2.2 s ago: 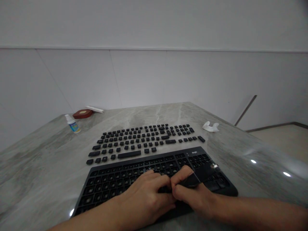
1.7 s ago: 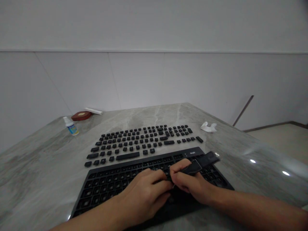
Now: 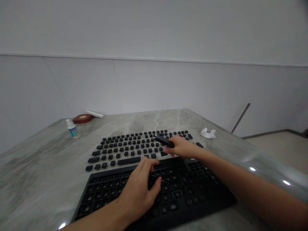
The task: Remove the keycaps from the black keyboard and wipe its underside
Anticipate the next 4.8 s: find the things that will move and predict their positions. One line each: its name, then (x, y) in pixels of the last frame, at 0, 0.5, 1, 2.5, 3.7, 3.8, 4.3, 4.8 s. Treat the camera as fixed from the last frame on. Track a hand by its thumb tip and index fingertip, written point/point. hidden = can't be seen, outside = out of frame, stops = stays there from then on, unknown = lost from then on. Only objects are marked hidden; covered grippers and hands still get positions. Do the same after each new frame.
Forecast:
black keyboard: (153, 191) (153, 191) (153, 191) (153, 190) (135, 195) (135, 195) (129, 204) (129, 204)
black keycap puller: (164, 141) (160, 147) (159, 151) (191, 149) (187, 160) (188, 152) (186, 178) (195, 206)
left hand: (156, 179)/(160, 167) (152, 178)/(159, 176) (152, 177)/(159, 179) (166, 204)/(167, 196) (141, 218)/(140, 226) (146, 227)/(141, 221) (162, 201)/(156, 194) (154, 216)/(156, 218)
right hand: (166, 153)/(169, 157) (162, 153)/(165, 156) (162, 155)/(163, 158) (196, 160)/(211, 165) (196, 177)/(201, 179) (190, 166)/(194, 177) (163, 190)/(164, 196) outside/(168, 222)

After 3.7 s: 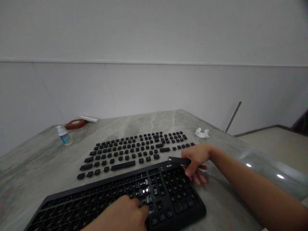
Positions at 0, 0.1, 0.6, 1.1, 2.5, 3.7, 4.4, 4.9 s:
black keyboard: (126, 201) (126, 201) (120, 209) stops
black keycap puller: (180, 160) (180, 152) (177, 179) (185, 208) (191, 224) hidden (186, 206) (189, 210)
left hand: (134, 225)/outside outside/(133, 227) (154, 205)/(149, 198) (146, 222)/(148, 223) (148, 220)/(141, 220) (151, 211)/(147, 214) outside/(150, 226) (155, 230)/(145, 229)
right hand: (188, 177)/(194, 179) (181, 167)/(187, 177) (154, 194)/(155, 200) outside/(158, 226) outside unknown

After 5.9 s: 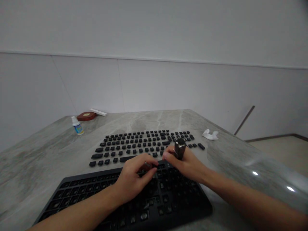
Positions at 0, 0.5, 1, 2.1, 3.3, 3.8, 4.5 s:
black keycap puller: (180, 149) (171, 158) (177, 143) (174, 143) (191, 186) (194, 193) (194, 193)
small black keycap: (164, 158) (160, 168) hidden (170, 152) stops
left hand: (155, 170)/(159, 166) (157, 171)/(161, 175) (152, 166)/(160, 166) (154, 174)/(163, 179) (157, 214)/(169, 215) (164, 219)/(166, 222) (168, 224)/(166, 221)
right hand: (164, 155)/(167, 163) (157, 168)/(166, 175) (174, 151)/(181, 155) (172, 147)/(177, 153) (177, 212)/(171, 209) (181, 224)/(175, 218) outside/(181, 222)

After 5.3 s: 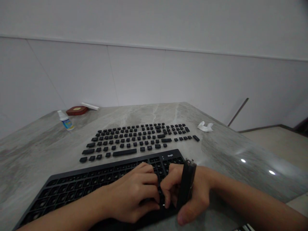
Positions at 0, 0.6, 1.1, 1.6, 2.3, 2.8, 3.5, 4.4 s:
black keycap puller: (186, 184) (192, 191) (196, 194) (188, 180) (196, 196) (196, 193) (192, 185) (194, 185)
left hand: (159, 207)/(161, 207) (157, 200)/(159, 204) (155, 196)/(157, 199) (155, 194)/(161, 200) (159, 192)/(159, 195) (163, 201)/(162, 202) (164, 206)/(162, 211) (165, 205)/(163, 210)
right hand: outside/(171, 213) (176, 230)/(176, 218) (175, 217)/(175, 214) (170, 207)/(174, 206) (177, 219)/(176, 216) (176, 222)/(179, 211) (170, 216)/(179, 206) (173, 207)/(180, 206)

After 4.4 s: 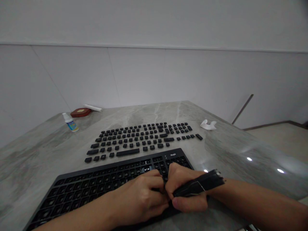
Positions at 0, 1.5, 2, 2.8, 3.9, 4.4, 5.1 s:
black keycap puller: (198, 184) (202, 195) (199, 174) (180, 165) (175, 135) (175, 135) (174, 140)
small black keycap: hidden hidden (167, 185) (160, 165) (175, 145) hidden hidden
left hand: (169, 204)/(167, 209) (169, 204)/(164, 210) (164, 193)/(169, 199) (157, 168)/(163, 168) unknown
right hand: (177, 206)/(185, 205) (175, 204)/(180, 201) (171, 192)/(179, 190) (159, 168)/(162, 172) (177, 145)/(180, 147) stops

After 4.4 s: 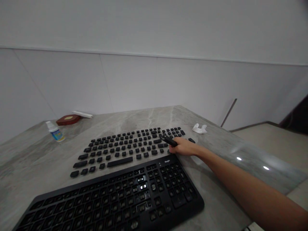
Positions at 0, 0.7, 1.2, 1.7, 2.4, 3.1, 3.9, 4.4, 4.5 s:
black keycap puller: (168, 141) (168, 145) (167, 145) (168, 141) (184, 160) (194, 192) (207, 221) (206, 224) (206, 224)
right hand: (172, 151)/(175, 152) (170, 150)/(174, 152) (170, 149)/(173, 152) (168, 144)/(172, 148) (167, 180)/(168, 184) (180, 218)/(177, 216) outside/(187, 220) outside/(186, 225) outside/(185, 230)

